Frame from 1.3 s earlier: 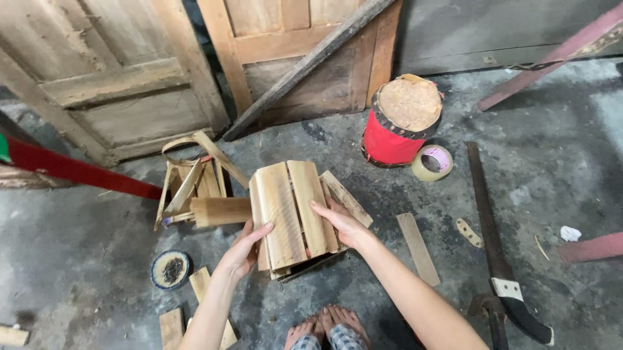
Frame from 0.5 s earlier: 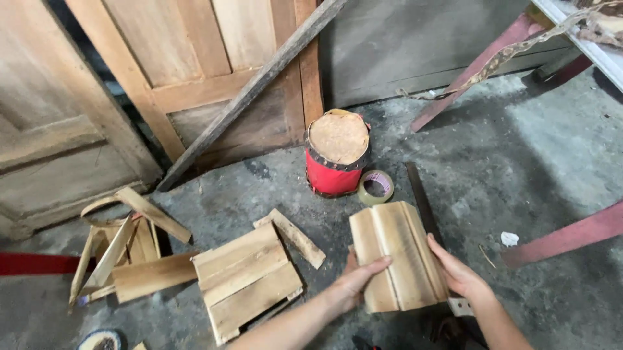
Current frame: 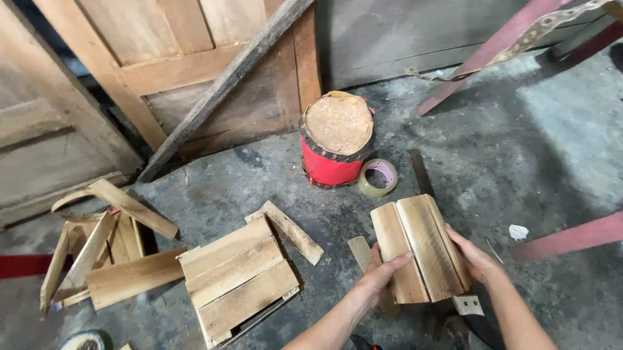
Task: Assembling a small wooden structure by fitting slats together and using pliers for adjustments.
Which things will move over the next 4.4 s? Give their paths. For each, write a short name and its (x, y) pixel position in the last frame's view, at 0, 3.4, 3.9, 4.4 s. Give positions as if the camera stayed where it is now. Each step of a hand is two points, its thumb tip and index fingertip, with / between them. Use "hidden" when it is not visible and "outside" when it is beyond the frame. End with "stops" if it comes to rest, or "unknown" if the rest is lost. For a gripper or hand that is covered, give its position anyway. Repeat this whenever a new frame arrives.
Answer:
cylindrical wooden slat frame: (419, 249) (395, 254) stops
left hand: (412, 259)/(382, 241) outside outside outside

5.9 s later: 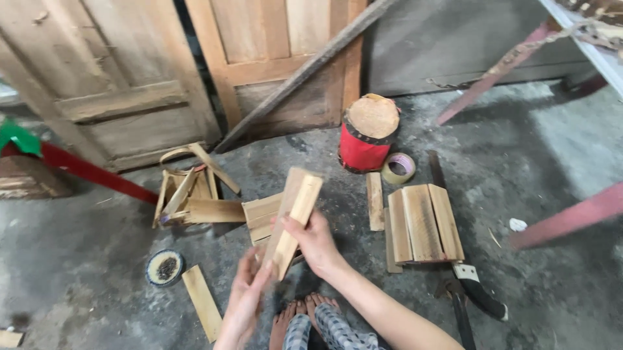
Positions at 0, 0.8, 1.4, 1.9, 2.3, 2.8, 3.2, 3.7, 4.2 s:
cylindrical wooden slat frame: (424, 225) (424, 225) (426, 223) (417, 217) (365, 213) (304, 208) (291, 213) (277, 214) (277, 212)
bunch of wooden slats: (293, 222) (171, 322) stops
left hand: (272, 265)/(264, 248) (305, 313)/(303, 299) (304, 314)/(301, 302) (305, 316)/(302, 303) (306, 314)/(303, 303) (239, 266)/(241, 252) (252, 186)/(246, 191) (246, 192)/(242, 194) (256, 209)/(237, 200)
right hand: (285, 225)/(289, 203) (442, 276)/(432, 273) (448, 246)/(443, 248) (445, 229)/(441, 224) (403, 208)/(398, 206) (305, 204)/(305, 203) (257, 220)/(265, 216) (235, 225)/(249, 223) (397, 233)/(404, 227)

